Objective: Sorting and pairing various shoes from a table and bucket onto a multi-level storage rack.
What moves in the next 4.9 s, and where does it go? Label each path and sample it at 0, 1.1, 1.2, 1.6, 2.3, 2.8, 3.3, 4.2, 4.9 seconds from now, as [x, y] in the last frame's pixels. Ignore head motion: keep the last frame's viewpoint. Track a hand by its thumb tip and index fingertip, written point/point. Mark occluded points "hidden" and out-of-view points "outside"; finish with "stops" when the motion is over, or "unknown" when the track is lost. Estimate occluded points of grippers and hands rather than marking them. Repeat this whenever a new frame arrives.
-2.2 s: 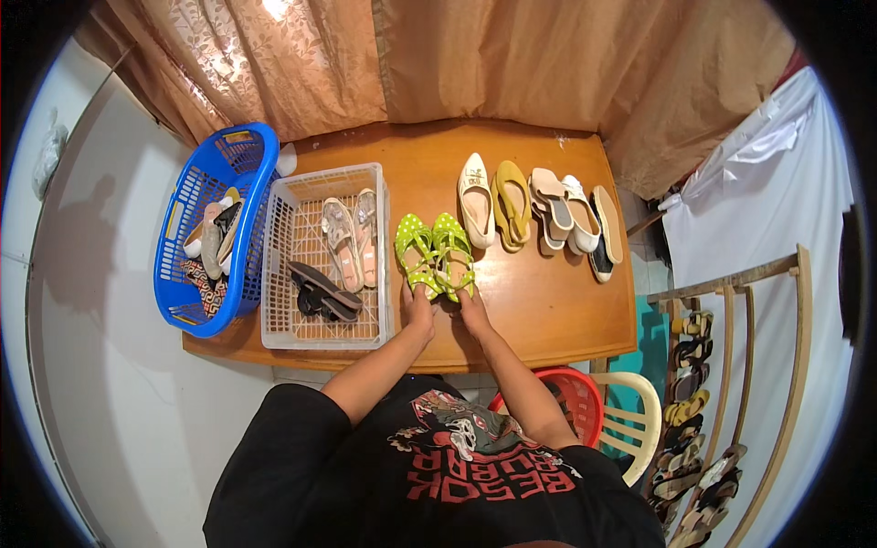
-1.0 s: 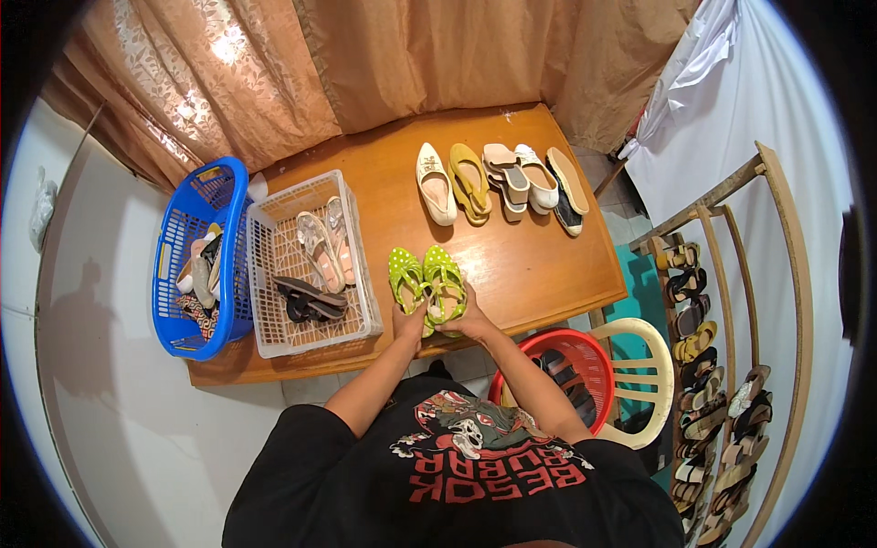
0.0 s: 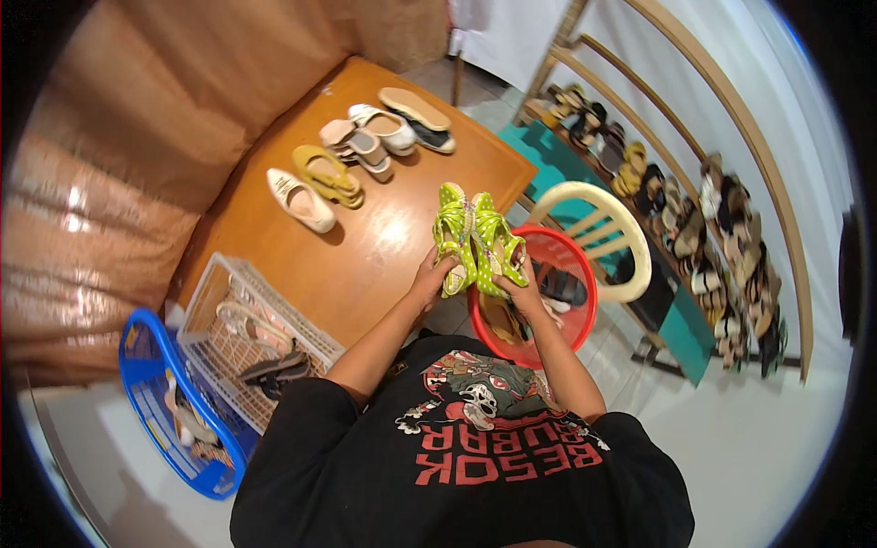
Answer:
green polka-dot shoe: [454, 237] [484, 307] [485, 303] [495, 286] [502, 270] [507, 264] [501, 267] [509, 268] [509, 268]
green polka-dot shoe: [495, 245] [532, 334] [533, 329] [533, 299] [527, 279] [538, 267] [526, 275] [535, 270] [535, 270]
left hand: [455, 258]/[455, 243] [483, 315]/[479, 319] [484, 313]/[478, 314] [491, 299]/[481, 297] [497, 299]/[484, 272] [494, 295]/[492, 268] [491, 307]/[490, 281] [483, 322]/[482, 306] [472, 317]/[473, 303]
right hand: [495, 276]/[510, 255] [533, 345]/[529, 342] [533, 340]/[531, 337] [530, 309]/[536, 310] [521, 285]/[517, 296] [535, 269]/[535, 282] [511, 289]/[526, 295] [525, 341]/[525, 330] [486, 316]/[480, 308]

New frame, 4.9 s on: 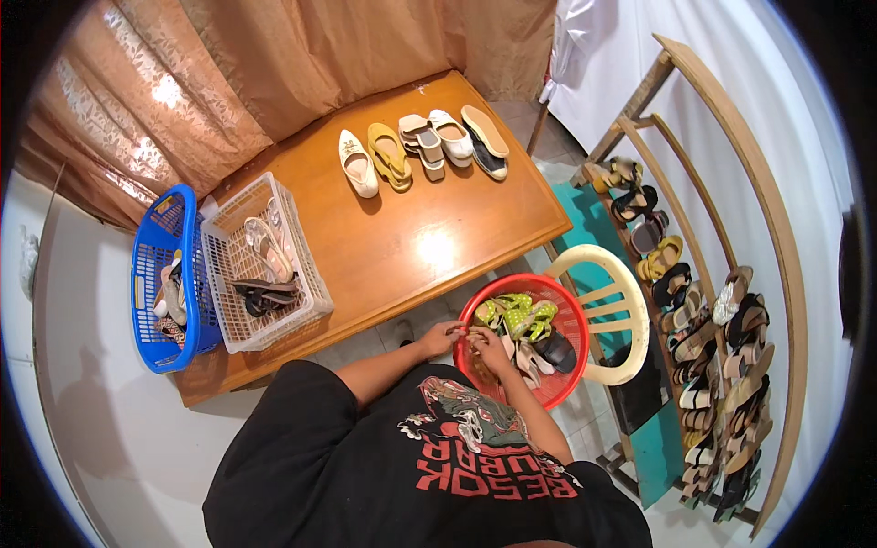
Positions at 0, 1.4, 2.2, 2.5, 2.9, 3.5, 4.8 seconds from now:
nested cream pointed flats: [358, 163] [369, 173] [399, 211] [461, 249] [492, 281] [508, 311] [521, 371]
left hand: [459, 335]/[466, 324] [369, 229]/[370, 226] [375, 217]/[396, 218] [439, 236]/[457, 251] [490, 286]/[494, 276] [497, 319]/[501, 297] [501, 363]/[504, 362]
right hand: [471, 339]/[470, 330] [393, 216]/[399, 207] [424, 245]/[433, 235] [448, 263]/[464, 250] [488, 296]/[493, 291] [507, 321]/[504, 320] [503, 375]/[505, 381]

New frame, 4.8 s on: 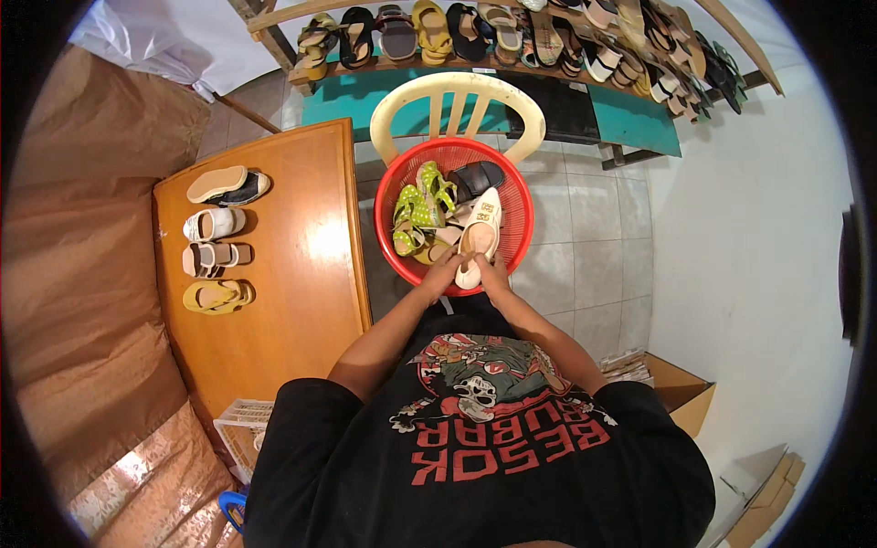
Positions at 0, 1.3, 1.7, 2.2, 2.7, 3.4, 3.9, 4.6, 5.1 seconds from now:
nested cream pointed flats: [478, 237] [503, 222] [505, 221] [497, 219] stops
mustard yellow slingback flat: [218, 295] [218, 295] [218, 295] [218, 295] [218, 295] [218, 295] [218, 295] [212, 298] [246, 299]
mustard yellow slingback flat: [218, 304] [218, 304] [218, 304] [218, 304] [218, 304] [218, 304] [218, 304] [217, 315] [248, 316]
left hand: [462, 254]/[462, 245] [488, 261]/[480, 242] [484, 247]/[481, 245] [444, 267]/[442, 263] [442, 271]/[441, 263] [354, 276]/[357, 265] [289, 314]/[289, 302] [277, 322]/[276, 312] [284, 310]/[280, 301]
right hand: [475, 254]/[483, 249] [494, 256]/[493, 251] [491, 256]/[489, 259] [479, 251]/[476, 253] [451, 265]/[445, 260] [352, 269]/[349, 269] [283, 287]/[285, 276] [253, 295]/[239, 281] [295, 301]/[286, 288]

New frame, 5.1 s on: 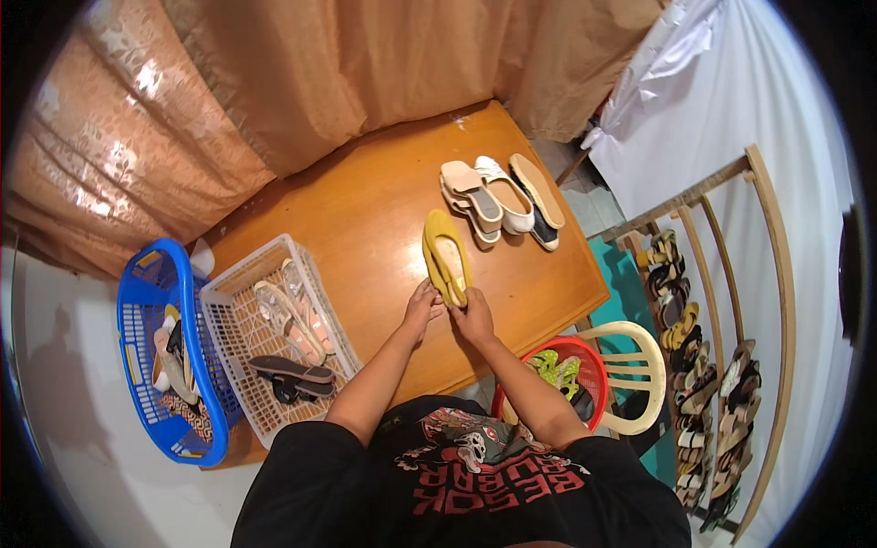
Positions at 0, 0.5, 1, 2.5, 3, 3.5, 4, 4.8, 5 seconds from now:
mustard yellow slingback flat: [447, 255] [456, 292] [476, 311] [588, 403] [594, 424] [591, 393] [586, 382] [582, 402] [585, 418]
mustard yellow slingback flat: [437, 264] [469, 279] [461, 299] [572, 389] [581, 375] [586, 372] [586, 367] [584, 387] [587, 402]
left hand: [436, 291]/[436, 279] [454, 305]/[459, 302] [451, 313]/[452, 313] [540, 394]/[547, 382] [547, 389]/[557, 374] [564, 382]/[566, 381] [562, 384]/[564, 375] [559, 384]/[558, 390] [558, 405]/[562, 402]
right hand: [454, 304]/[465, 292] [466, 345]/[470, 331] [470, 366]/[477, 355] [538, 423]/[547, 413] [555, 414]/[554, 413] [557, 414]/[562, 414] [576, 410]/[584, 409] [557, 412]/[562, 407] [562, 423]/[563, 419]

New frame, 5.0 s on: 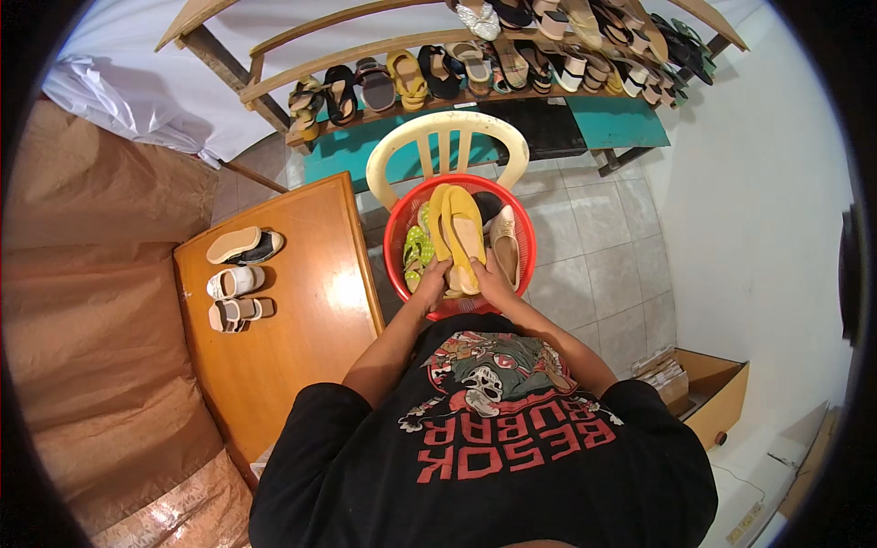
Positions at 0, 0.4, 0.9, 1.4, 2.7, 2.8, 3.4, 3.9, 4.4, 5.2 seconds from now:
mustard yellow slingback flat: [465, 238] [498, 244] [493, 238] [482, 227] [473, 236] stops
mustard yellow slingback flat: [444, 234] [484, 241] [481, 239] [468, 230] [460, 242] stops
beige square-toe heeled mule: [237, 314] [237, 314] [237, 314] [237, 314] [237, 314] [237, 314] [237, 314] [237, 314] [229, 316] [267, 329]
beige square-toe heeled mule: [247, 319] [247, 319] [247, 319] [247, 319] [247, 319] [247, 319] [247, 319] [247, 319] [244, 325] [277, 342]
left hand: [451, 257]/[455, 246] [484, 261]/[486, 258] [486, 277]/[478, 261] [480, 268]/[474, 263] [460, 295]/[449, 291] [461, 299]/[451, 293] [411, 299]/[410, 289] [323, 327]/[322, 315] [316, 352]/[314, 340] [298, 342]/[296, 333]
right hand: [474, 257]/[476, 248] [499, 259]/[505, 252] [494, 267]/[497, 262] [489, 272]/[489, 264] [474, 282]/[469, 279] [471, 282]/[465, 279] [414, 285]/[409, 282] [331, 285]/[322, 281] [255, 315]/[230, 299] [299, 332]/[275, 323]

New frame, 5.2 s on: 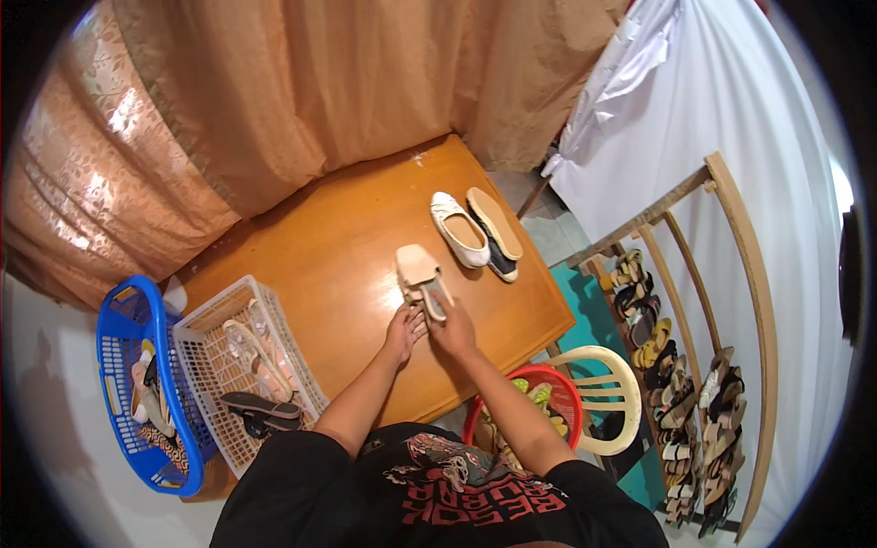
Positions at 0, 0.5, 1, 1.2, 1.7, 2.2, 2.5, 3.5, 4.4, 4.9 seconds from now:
beige square-toe heeled mule: [425, 279] [435, 289] [461, 292] [472, 297] [540, 348] [608, 407] [616, 423] [590, 426] [536, 400] [502, 435]
beige square-toe heeled mule: [418, 296] [429, 314] [429, 303] [432, 307] [496, 327] [570, 374] [585, 397] [551, 424] [517, 408] [484, 438]
left hand: [410, 310]/[413, 301] [429, 324]/[421, 310] [439, 323]/[426, 309] [441, 326]/[431, 313] [488, 357]/[489, 343] [549, 398]/[556, 381] [555, 419]/[569, 400] [538, 439]/[548, 420] [506, 408]/[513, 402] [478, 462]/[481, 449]
right hand: [435, 320]/[439, 291] [440, 319]/[447, 300] [470, 329]/[475, 320] [483, 335]/[488, 323] [528, 392]/[544, 367] [575, 436]/[590, 420] [583, 451]/[597, 436] [573, 453]/[579, 435] [525, 427]/[520, 417] [497, 460]/[494, 449]

